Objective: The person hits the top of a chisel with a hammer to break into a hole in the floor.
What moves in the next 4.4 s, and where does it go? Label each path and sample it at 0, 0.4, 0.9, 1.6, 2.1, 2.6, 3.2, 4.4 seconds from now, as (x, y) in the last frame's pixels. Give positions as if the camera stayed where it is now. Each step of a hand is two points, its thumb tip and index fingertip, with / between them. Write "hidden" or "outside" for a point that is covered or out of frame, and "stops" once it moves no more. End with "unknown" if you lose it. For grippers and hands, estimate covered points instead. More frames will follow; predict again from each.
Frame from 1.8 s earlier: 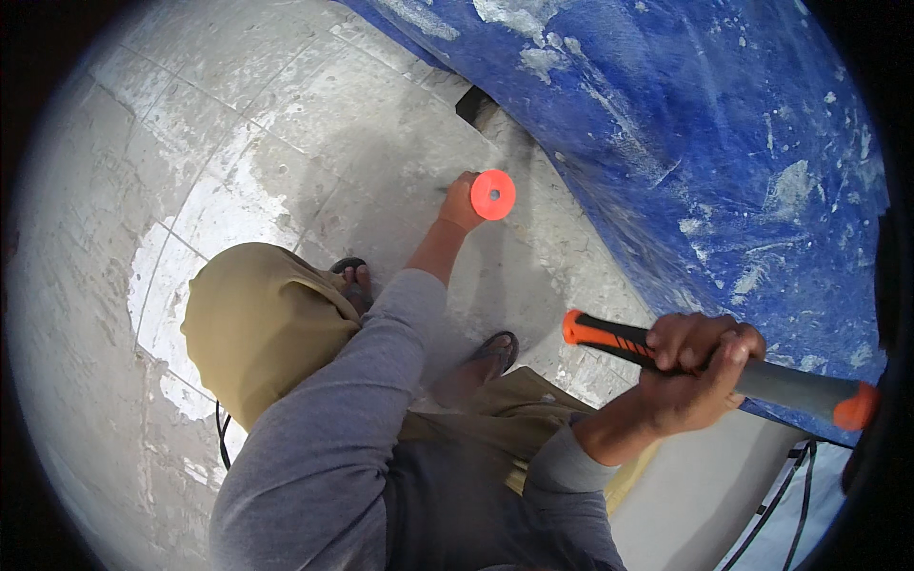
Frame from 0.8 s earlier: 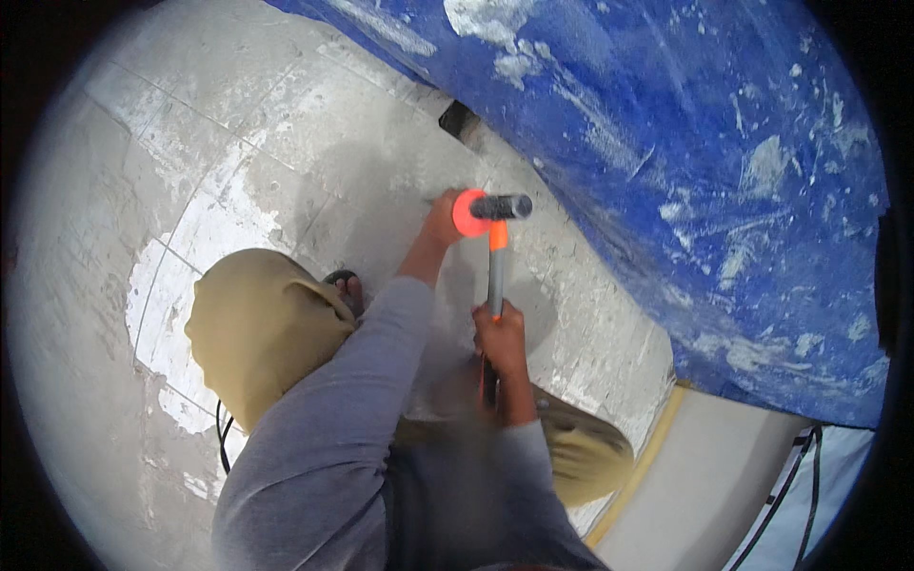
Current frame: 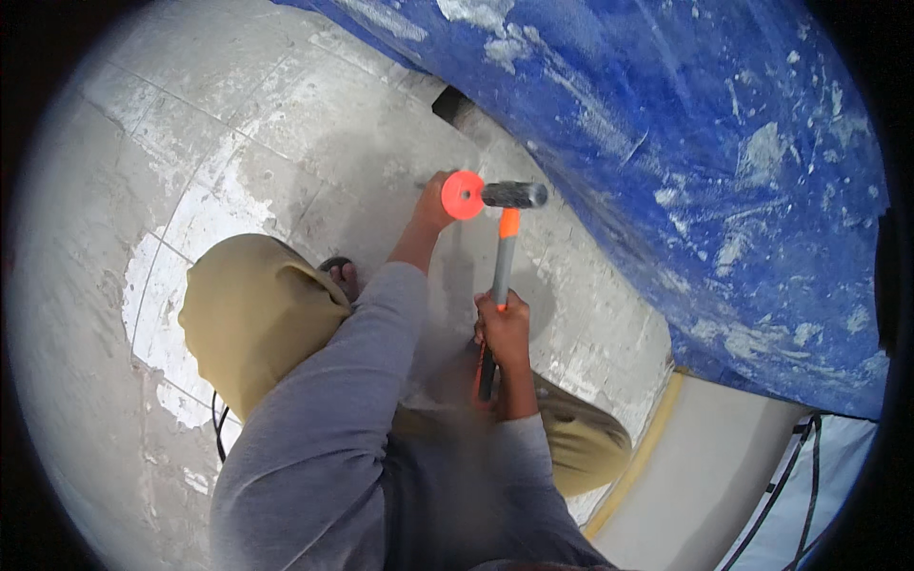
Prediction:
chisel with orange hand guard: (454, 194) (456, 199) (480, 209) (459, 190) (457, 186) (457, 193) (444, 192) (455, 188)
sledge hammer with gray and orange handle: (504, 271) (587, 281) (524, 274) (521, 261) (707, 265) (602, 248) (505, 271) (532, 256)
left hand: (474, 199)/(472, 184) (470, 202)/(469, 191) (489, 207)/(488, 203) (469, 189)/(465, 181) (465, 187)/(463, 181) (466, 191)/(464, 182) (457, 186)/(451, 182) (467, 190)/(464, 181)
right hand: (483, 306)/(483, 310) (532, 280)/(532, 283) (497, 296)/(501, 303) (493, 289)/(498, 293) (631, 233)/(630, 238) (560, 266)/(561, 270) (480, 294)/(484, 299) (503, 284)/(507, 289)

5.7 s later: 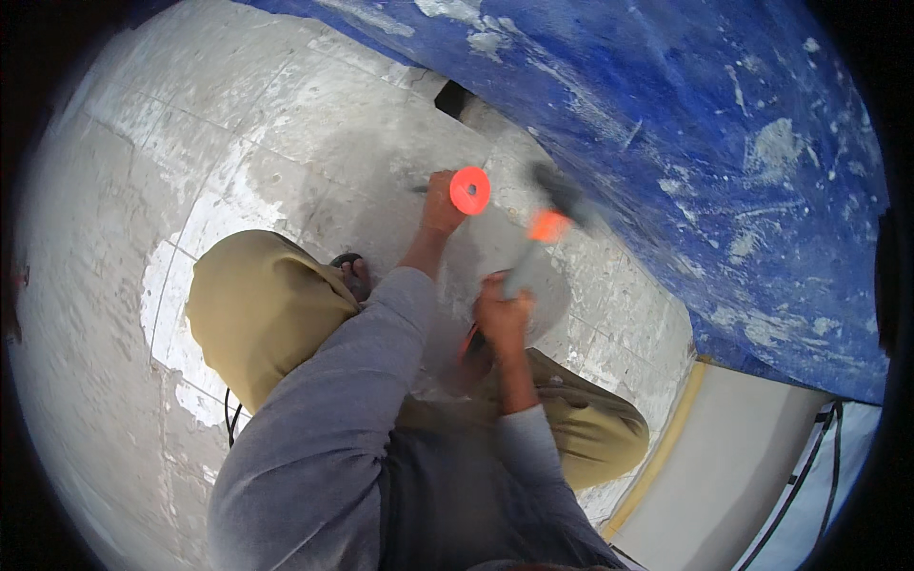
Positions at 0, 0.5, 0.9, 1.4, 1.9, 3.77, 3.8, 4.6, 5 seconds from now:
chisel with orange hand guard: (461, 191) (484, 196) (480, 189) (476, 191) (480, 208) (495, 197) stops
sledge hammer with gray and orange handle: (523, 268) (538, 265) (536, 267) (673, 261) (526, 272) (593, 261) (592, 261) (568, 272) (599, 269)
left hand: (475, 192)/(471, 185) (493, 198)/(491, 187) (490, 193)/(488, 183) (484, 192)/(481, 181) (493, 209)/(491, 201) (507, 199)/(504, 192) (508, 200)/(504, 193) (502, 192)/(499, 184) (501, 194)/(499, 184)
right hand: (498, 281)/(501, 286) (510, 285)/(511, 290) (511, 288)/(514, 295) (613, 263)/(605, 268) (505, 292)/(508, 300) (563, 283)/(563, 288) (561, 284)/(561, 289) (542, 299)/(542, 305) (569, 296)/(565, 299)

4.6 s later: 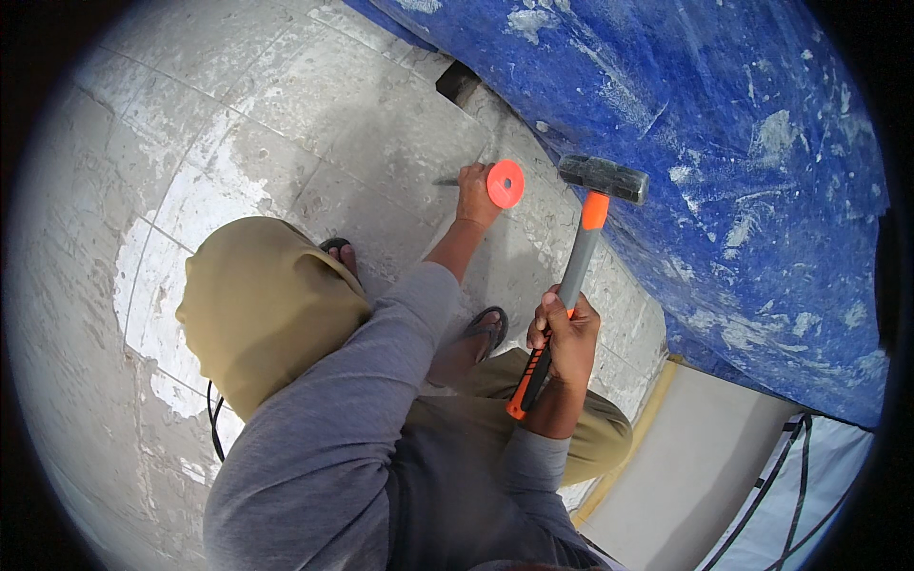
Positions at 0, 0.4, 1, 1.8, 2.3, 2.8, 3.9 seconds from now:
chisel with orange hand guard: (496, 184) (493, 183) (495, 186) (502, 200) (502, 194) (498, 187) (499, 207)
sledge hammer with gray and orange handle: (577, 268) (614, 267) (572, 268) (629, 288) (617, 280) (725, 328) (529, 282)
left hand: (502, 184)/(500, 175) (502, 185)/(501, 175) (506, 190)/(503, 178) (511, 204)/(511, 193) (509, 197)/(509, 188) (508, 191)/(507, 181) (512, 207)/(512, 196)
right hand: (550, 294)/(548, 300) (583, 293)/(578, 295) (542, 279)/(542, 278) (595, 302)/(590, 308) (586, 298)/(579, 301) (688, 307)/(677, 301) (511, 296)/(510, 303)

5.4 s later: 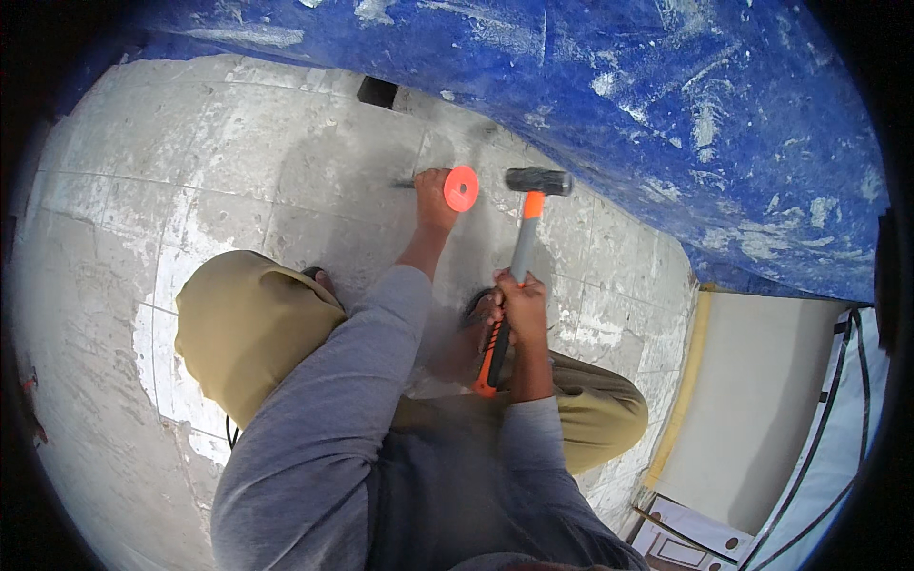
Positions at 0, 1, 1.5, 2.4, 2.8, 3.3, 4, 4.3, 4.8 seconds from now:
chisel with orange hand guard: (453, 188) (443, 177) (443, 185) (455, 195) (460, 196) (457, 194) (468, 205) (457, 178) (351, 125)
sledge hammer with gray and orange handle: (521, 261) (576, 239) (602, 235) (493, 274) (541, 269) (570, 268) (510, 281) (474, 286) (460, 282)
left hand: (462, 184)/(456, 179) (449, 176)/(441, 166) (451, 183)/(446, 174) (465, 192)/(463, 184) (463, 192)/(459, 185) (461, 190)/(459, 186) (477, 207)/(477, 195) (466, 185)/(463, 179) (377, 126)/(372, 118)
right hand: (498, 273)/(501, 280) (530, 241)/(528, 241) (554, 247)/(551, 254) (479, 283)/(482, 291) (506, 275)/(507, 281) (535, 270)/(533, 276) (495, 273)/(495, 278) (459, 282)/(461, 291) (444, 279)/(442, 286)

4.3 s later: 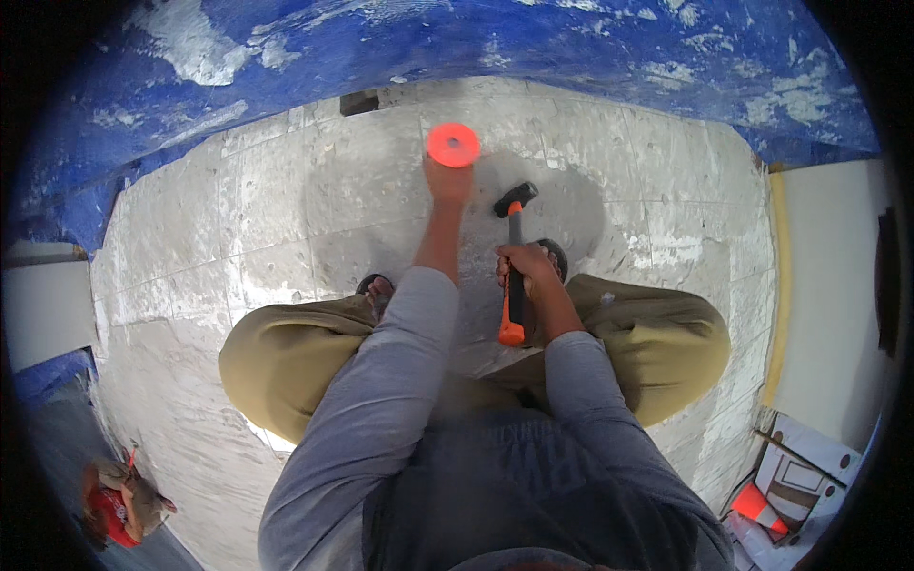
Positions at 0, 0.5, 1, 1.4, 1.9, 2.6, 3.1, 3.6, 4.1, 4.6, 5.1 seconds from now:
chisel with orange hand guard: (453, 148) (332, 148) (405, 93) (417, 125) (418, 120) (406, 128) (420, 132) (426, 134) (427, 144) (415, 150) (389, 132)
sledge hammer with gray and orange handle: (514, 246) (500, 246) (510, 250) (509, 251) (508, 257) (496, 229) (495, 182) (517, 131) (593, 67) (473, 199) (532, 127)
left hand: (464, 150)/(460, 146) (355, 137)/(348, 132) (425, 108)/(419, 96) (435, 135)/(431, 122) (432, 129)/(430, 120) (431, 130)/(419, 119) (440, 138)/(429, 120) (445, 141)/(438, 122) (442, 146)/(434, 130) (434, 149)/(431, 129) (418, 129)/(403, 120)
right hand: (499, 247)/(503, 255) (482, 249)/(484, 256) (495, 258)/(500, 269) (497, 269)/(502, 276) (495, 268)/(497, 273) (482, 241)/(491, 253) (477, 212)/(485, 219) (493, 163)/(502, 158) (530, 109)/(538, 126) (469, 218)/(476, 224) (493, 173)/(502, 182)

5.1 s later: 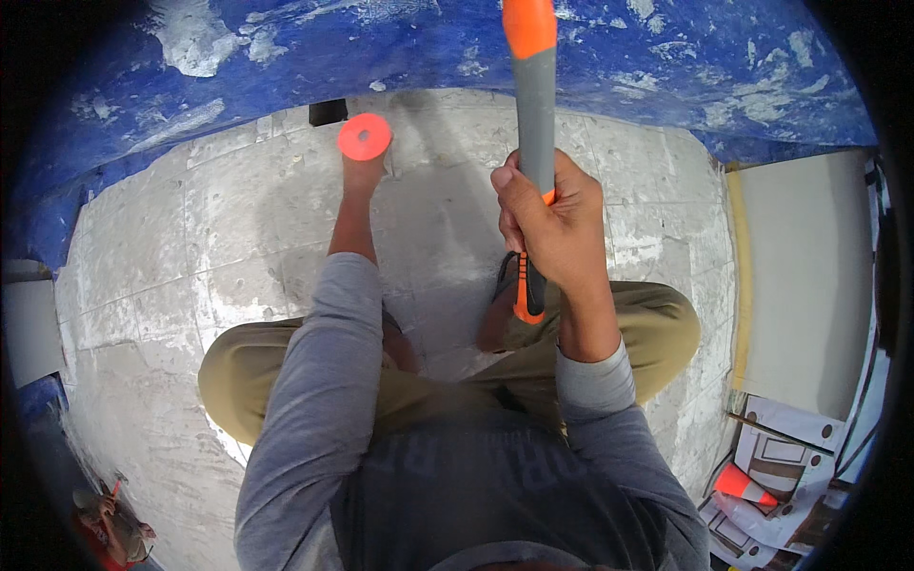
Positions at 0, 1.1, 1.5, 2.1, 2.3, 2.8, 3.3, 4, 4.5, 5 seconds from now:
chisel with orange hand guard: (366, 140) (376, 151) (401, 143) (393, 144) (398, 150) (408, 157) (443, 175) (455, 157) (441, 151) (442, 153)
sledge hammer with gray and orange handle: (536, 131) (463, 186) (547, 136) (474, 205) (510, 178) (478, 224) (597, 140) (646, 136) (825, 136) (562, 156)
left hand: (395, 137)/(379, 128) (398, 146)/(390, 138) (423, 143)/(409, 129) (423, 143)/(413, 128) (420, 149)/(411, 134) (437, 155)/(433, 139) (459, 172)/(452, 160) (464, 158)/(457, 149) (449, 149)/(442, 144) (448, 150)/(440, 143)
right hand: (500, 173)/(505, 182) (456, 215)/(468, 222) (519, 169)/(524, 177) (472, 219)/(479, 219) (498, 198)/(505, 207) (473, 242)/(484, 241) (551, 187)/(556, 192) (606, 175)/(597, 183) (759, 94)/(725, 99) (541, 180)/(548, 190)

